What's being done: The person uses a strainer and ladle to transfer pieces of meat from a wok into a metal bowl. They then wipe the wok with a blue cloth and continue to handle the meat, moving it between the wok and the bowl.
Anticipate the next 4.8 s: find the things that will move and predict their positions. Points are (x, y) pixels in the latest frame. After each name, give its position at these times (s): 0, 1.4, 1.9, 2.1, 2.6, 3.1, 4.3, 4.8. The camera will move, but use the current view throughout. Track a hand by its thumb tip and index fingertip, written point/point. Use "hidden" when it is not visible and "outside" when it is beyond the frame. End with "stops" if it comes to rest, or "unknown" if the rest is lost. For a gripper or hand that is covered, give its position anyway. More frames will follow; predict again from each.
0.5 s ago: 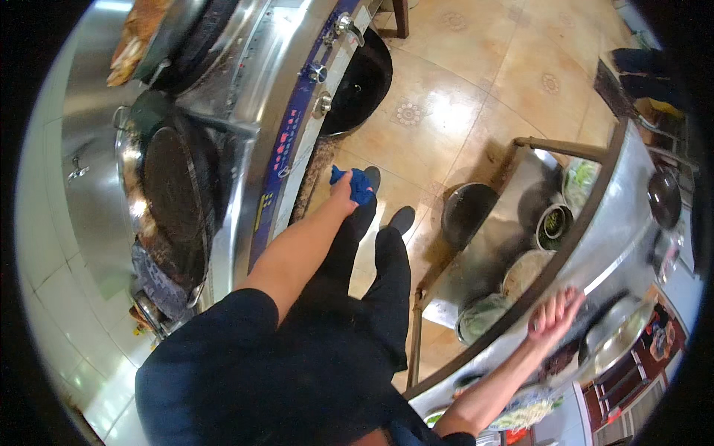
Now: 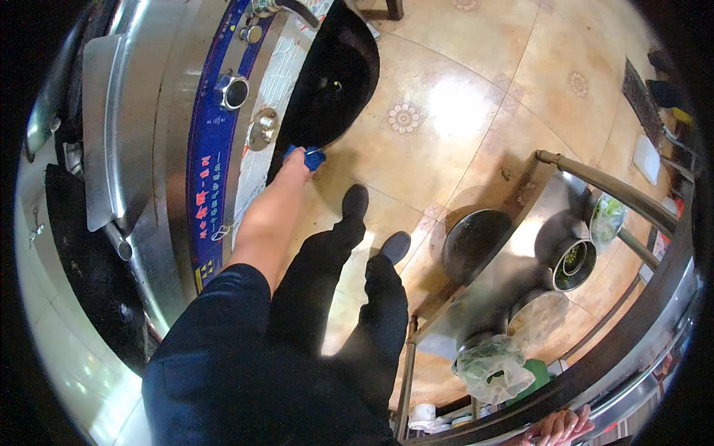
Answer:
blue cloth: (310, 157) (164, 379) (188, 365) (142, 348) (173, 279) (179, 299) (198, 365) (198, 365)
black wok with loop handles: (329, 84) (113, 370) (137, 329) stops
long-handled metal ladle: hidden hidden hidden outside outside (141, 424) (113, 394) (140, 400)
left hand: (307, 145)/(307, 149) (151, 409)/(145, 401) (162, 388)/(162, 382) (136, 378)/(131, 371) (160, 320)/(150, 308) (163, 332)/(157, 321) (169, 399)/(165, 395) (159, 360)/(161, 361)
right hand: (595, 432)/(585, 430) outside outside outside outside outside (144, 423)/(142, 412) (169, 433)/(169, 427)

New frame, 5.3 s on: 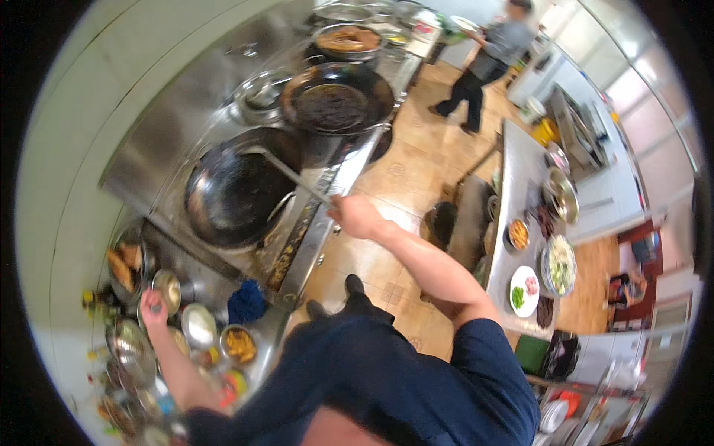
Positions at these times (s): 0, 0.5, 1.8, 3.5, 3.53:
black wok with loop handles: (242, 187) (245, 185) (262, 157) stops
long-handled metal ladle: (284, 169) (282, 163) (462, 66) (418, 36) (418, 35)
perforated metal strainer with handle: (132, 269) (125, 259) (332, 20) stops
browned meat pieces: (125, 263) (121, 249) (351, 21) (369, 21) (369, 21)
left hand: (146, 290)/(146, 301) (151, 314)/(151, 320) (351, 61)/(344, 62) (370, 52)/(367, 54) (370, 51)/(367, 53)
right hand: (329, 214)/(336, 208) (328, 200)/(334, 203) (480, 95)/(470, 95) (438, 56)/(438, 60) (438, 56)/(438, 60)

